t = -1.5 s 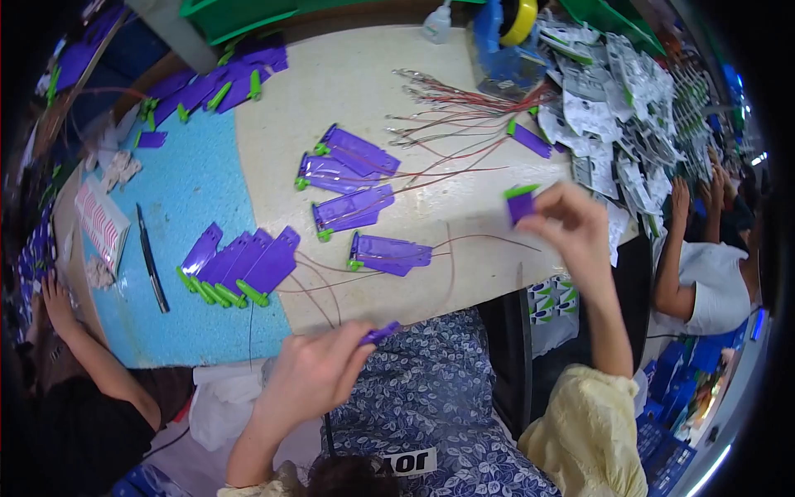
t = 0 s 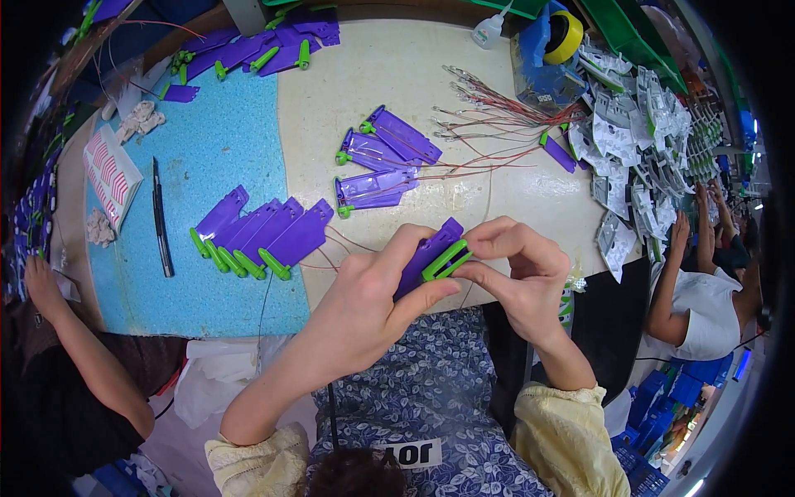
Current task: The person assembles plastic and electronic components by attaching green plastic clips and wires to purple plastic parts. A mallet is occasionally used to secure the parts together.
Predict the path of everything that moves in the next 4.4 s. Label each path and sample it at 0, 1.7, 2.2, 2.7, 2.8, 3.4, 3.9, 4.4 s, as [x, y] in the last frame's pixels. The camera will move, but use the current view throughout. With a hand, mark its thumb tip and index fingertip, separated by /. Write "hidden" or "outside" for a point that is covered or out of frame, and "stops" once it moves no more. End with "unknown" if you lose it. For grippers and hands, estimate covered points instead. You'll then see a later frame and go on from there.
stack of purple parts with green tips: [420, 261] [449, 269] [438, 277] [347, 214] [361, 211] [410, 328] [387, 272] [398, 244]
wired purple part with green tip: [445, 256] [464, 262] [455, 265] hidden hidden hidden hidden hidden
purple cover with green tip: [558, 153] [558, 153] [558, 153] [554, 153] [548, 159] [595, 223] [398, 215] [434, 243]
wired purple part with green tip: [375, 190] [375, 190] [375, 190] [375, 190] [375, 190] [375, 190] [394, 218] [429, 236]
left hand: [456, 289]/[436, 246] [453, 282]/[461, 254] [462, 254]/[466, 267] [359, 224]/[347, 215] [363, 225]/[349, 211] [392, 342]/[387, 326] [369, 288]/[364, 277] [420, 256]/[404, 219]
right hand: [457, 269]/[472, 257] [488, 269]/[495, 249] [544, 228]/[548, 222] [557, 181]/[561, 168] [550, 191]/[554, 178] [599, 217]/[604, 200] [410, 215]/[407, 192] [421, 259]/[453, 230]

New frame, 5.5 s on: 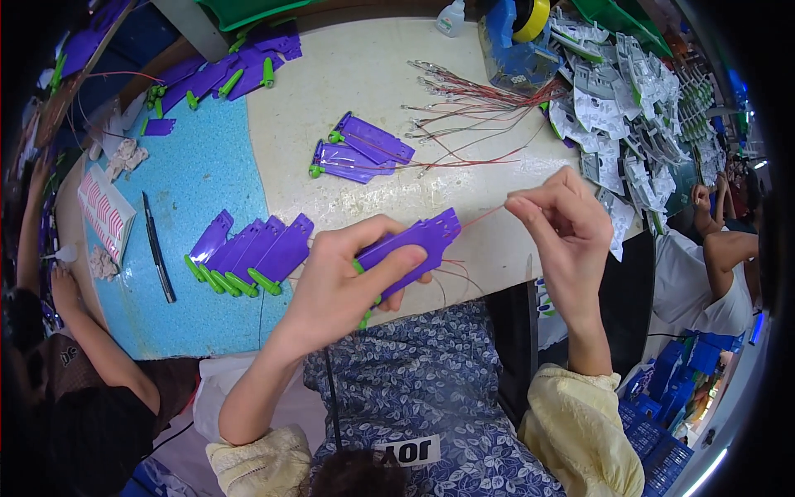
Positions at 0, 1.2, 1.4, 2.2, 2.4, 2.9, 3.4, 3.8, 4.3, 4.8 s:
stack of purple parts with green tips: [404, 258] [351, 272] [378, 301] [322, 237] [356, 226] [350, 242] [375, 256] [368, 275] [313, 267] [321, 275]
purple cover with green tip: hidden [533, 166] [534, 193] [393, 216] [393, 221] [403, 224] [388, 232] hidden hidden hidden
wired purple part with green tip: [345, 163] [345, 163] [345, 163] [387, 210] [384, 215] [399, 219] [387, 235] hidden hidden hidden
purple cover with green tip: hidden hidden hidden hidden hidden hidden hidden hidden [253, 108] [322, 202]
left hand: [427, 254]/[425, 255] [360, 276]/[356, 260] [378, 305]/[377, 288] [333, 259]/[325, 242] [381, 236]/[362, 196] [380, 245]/[365, 219] [394, 219]/[406, 238] [380, 260]/[376, 270] [321, 271]/[309, 259] [321, 256]/[347, 239]
right hand: [501, 215]/[507, 205] [542, 192]/[550, 177] [540, 205]/[546, 193] [384, 233]/[391, 202] [385, 244]/[405, 201] [430, 221]/[435, 202] [474, 181]/[474, 175] [476, 143]/[480, 125] [283, 104]/[276, 93] [346, 255]/[343, 220]

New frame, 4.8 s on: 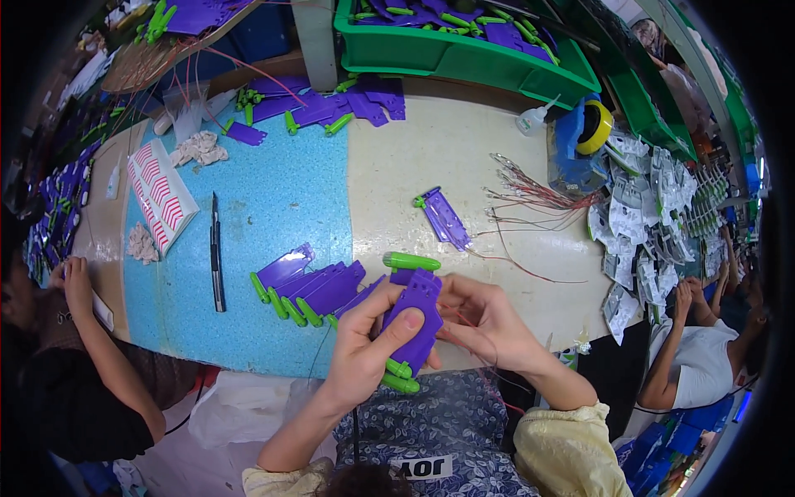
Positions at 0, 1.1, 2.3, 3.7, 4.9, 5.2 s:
stack of purple parts with green tips: [411, 329] [322, 218] [460, 286] [415, 304] [508, 287] [485, 268]
wired purple part with green tip: [442, 217] [442, 217] [482, 291] [433, 287] hidden hidden
purple cover with green tip: [411, 267] [464, 215] [480, 295] [425, 283] hidden hidden
thin red wire: hidden hidden hidden [537, 290] [572, 254] [572, 254]
left hand: [419, 315]/[434, 304] [345, 204]/[344, 205] [472, 306]/[469, 277] [433, 272]/[430, 287] [513, 303]/[511, 286] [478, 290]/[487, 245]
right hand: [428, 316]/[422, 285] [471, 249]/[475, 217] [465, 308]/[486, 285] [538, 279]/[535, 250] [525, 296]/[522, 273] [513, 290]/[521, 270]

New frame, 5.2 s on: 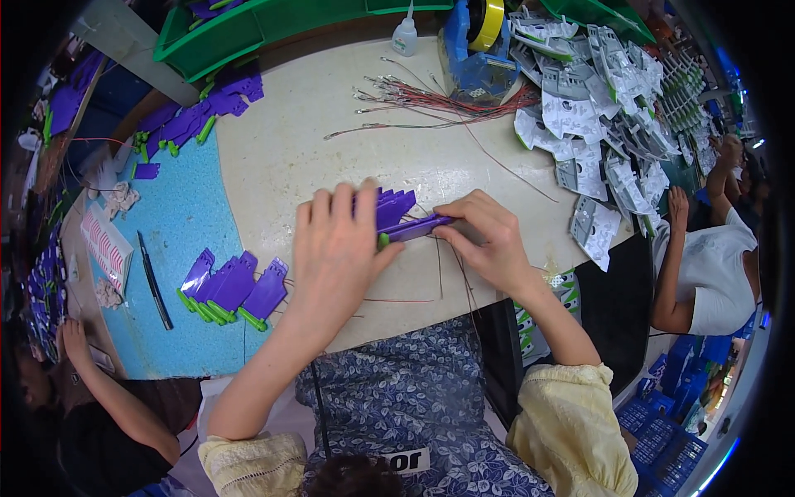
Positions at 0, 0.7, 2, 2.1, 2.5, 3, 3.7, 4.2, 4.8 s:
stack of purple parts with green tips: [391, 217] [361, 269] [363, 251] [363, 256] [354, 253] [305, 192] [351, 197] [359, 214] [321, 214]
overlapping row of purple parts with green tips: [232, 288] [234, 290] [325, 259] [328, 262] [319, 259] hidden hidden hidden hidden
left hand: [393, 244]/[380, 191] [252, 316]/[175, 263] [341, 276]/[341, 225] [340, 278]/[341, 228] [338, 276]/[334, 228] [276, 148]/[281, 89] [398, 273]/[303, 164] [387, 284]/[329, 186] [378, 270]/[301, 198]
right hand: [439, 233]/[440, 207] [397, 269]/[369, 240] [415, 254]/[352, 213] [418, 259]/[355, 221] [409, 256]/[341, 212] [360, 279]/[342, 163] [369, 281]/[371, 179] [338, 304]/[350, 183] [337, 263]/[357, 220]

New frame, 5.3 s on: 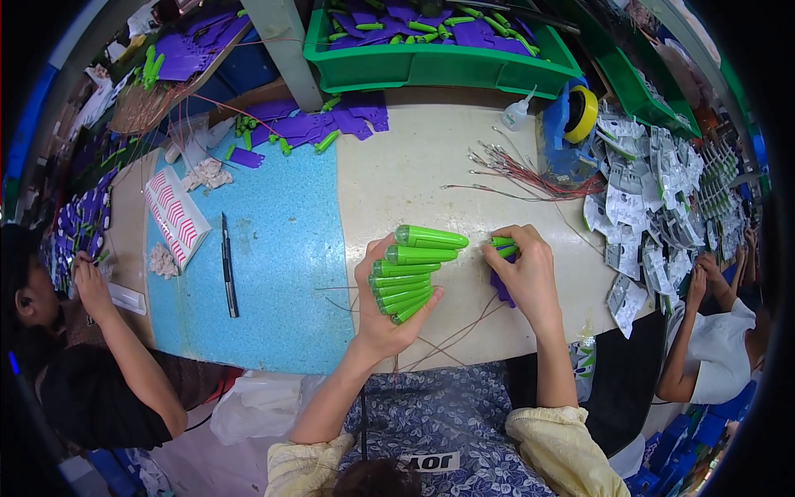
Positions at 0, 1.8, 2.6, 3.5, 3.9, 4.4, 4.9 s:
mallet with green handle: hidden [532, 189] [553, 278] [530, 275] [468, 244] [535, 207] [544, 241]
assembled purple part with green tip: hidden [417, 238] [417, 238] [417, 238] [407, 248] [408, 233] [466, 295]
assembled purple part with green tip: [503, 267] [469, 254] [459, 307] [459, 307] [459, 307] [459, 307] [451, 330]
assembled purple part with green tip: [504, 252] [475, 247] [487, 260] [495, 266] [495, 266] [495, 266] [480, 303]
left hand: [433, 295]/[392, 241] [511, 325]/[510, 268] [505, 349]/[499, 290] [480, 337]/[463, 276] [454, 327]/[428, 277] [419, 244]/[387, 204] [437, 327]/[428, 326]
right hand: [488, 248]/[497, 234] [511, 151]/[513, 173] [527, 269]/[538, 274] [506, 271]/[517, 277] [451, 250]/[472, 249] [519, 205]/[530, 209] [481, 312]/[494, 302]

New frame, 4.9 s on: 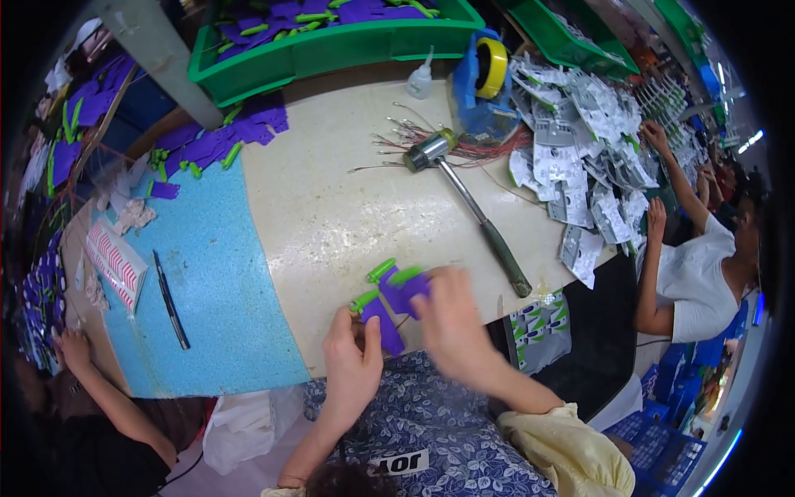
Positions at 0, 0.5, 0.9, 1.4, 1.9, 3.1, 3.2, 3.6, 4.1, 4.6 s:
mallet with green handle: [470, 205] [470, 205] [470, 205] [470, 205] [470, 205] [450, 249] [460, 231] [468, 235] stops
assembled purple part with green tip: [379, 323] [397, 289] [396, 305] hidden hidden hidden hidden hidden hidden hidden
assembled purple part with green tip: [411, 287] [402, 282] [393, 276] [410, 310] [367, 275] [396, 255] [395, 250] [405, 275] [413, 328] [383, 285]
pair of purple parts with green tips: hidden hidden hidden [388, 327] [324, 285] [419, 315] [418, 298] [352, 282] [368, 340] [366, 301]
left hand: [373, 320]/[365, 321] [361, 291]/[354, 263] [390, 305]/[387, 266] [410, 324]/[401, 297] [322, 285]/[320, 267] [407, 316]/[410, 292] [405, 300]/[403, 274] [389, 284]/[376, 281] [409, 331]/[382, 327] [387, 309]/[375, 293]
right hand: [414, 296]/[426, 282] [393, 291]/[397, 262] [400, 312]/[411, 291] [408, 326]/[408, 292] [367, 253]/[363, 242] [436, 246]/[450, 252] [441, 231]/[454, 240] [431, 248]/[442, 218] [404, 342]/[411, 308] [425, 239]/[441, 210]

